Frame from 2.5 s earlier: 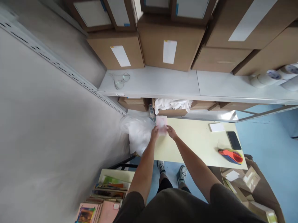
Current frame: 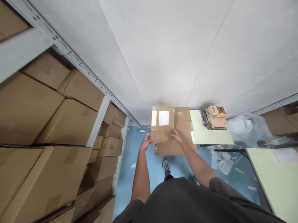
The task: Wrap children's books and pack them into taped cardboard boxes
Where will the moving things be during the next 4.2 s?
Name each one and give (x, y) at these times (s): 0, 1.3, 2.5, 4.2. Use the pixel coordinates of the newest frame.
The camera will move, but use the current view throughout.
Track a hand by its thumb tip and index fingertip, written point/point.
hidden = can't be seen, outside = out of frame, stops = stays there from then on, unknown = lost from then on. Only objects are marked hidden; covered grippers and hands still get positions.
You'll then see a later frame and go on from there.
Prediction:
small cardboard box: (162, 125) outside outside outside
left hand: (154, 138)/(153, 136) outside outside outside

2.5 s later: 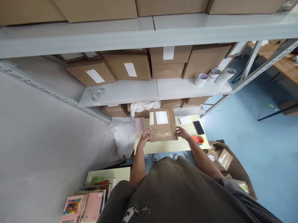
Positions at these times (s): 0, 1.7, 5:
left hand: (152, 137)/(150, 130) (157, 127)/(152, 119) (158, 128)/(155, 125)

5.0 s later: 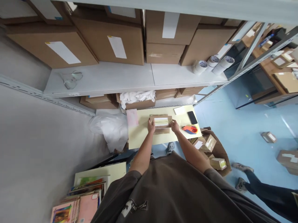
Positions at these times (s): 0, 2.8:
orange and blue tape dispenser: (189, 129) (174, 123)
right hand: (170, 123)/(171, 119) (177, 128)/(174, 125)

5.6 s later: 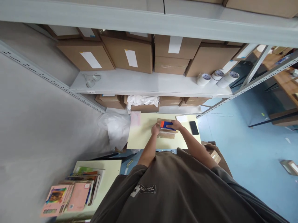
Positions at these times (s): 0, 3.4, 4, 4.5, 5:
orange and blue tape dispenser: (167, 125) (187, 138) stops

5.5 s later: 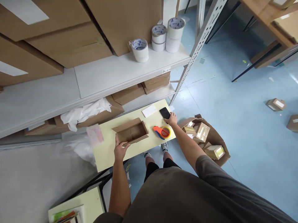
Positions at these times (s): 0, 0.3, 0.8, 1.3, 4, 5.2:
pink wrapped book: (95, 134) (95, 134) (95, 134) (95, 134) (124, 132) (126, 141)
small cardboard box: (131, 133) (131, 132) (132, 132) (132, 132) (132, 145) (126, 140)
left hand: (129, 143)/(128, 143) (129, 143)/(128, 143) (129, 143)/(128, 143) (129, 144)/(129, 144) (118, 140)/(117, 142) (116, 152)/(113, 144)
right hand: (165, 119)/(169, 113) (164, 118)/(169, 113) (167, 118)/(173, 112) (165, 112)/(169, 107) (124, 134)/(123, 126) unknown

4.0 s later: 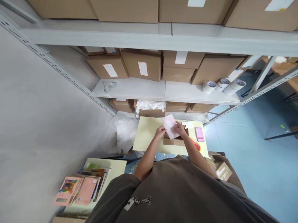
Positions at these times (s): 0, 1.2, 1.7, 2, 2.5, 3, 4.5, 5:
pink wrapped book: (170, 126) (167, 134) (167, 134) hidden hidden hidden hidden hidden
small cardboard box: (176, 138) (168, 133) (167, 132) (167, 132) (166, 133) (167, 132) (169, 136) (168, 136)
orange and blue tape dispenser: (197, 146) (197, 146) (197, 146) (197, 146) (197, 146) (197, 146) (176, 135) (176, 137)
left hand: (168, 129)/(166, 130) (159, 138)/(158, 131) (161, 139)/(160, 134) (161, 134)/(157, 126) (162, 136)/(161, 130) (163, 136)/(161, 128) (167, 140)/(165, 130) (167, 132)/(167, 129)

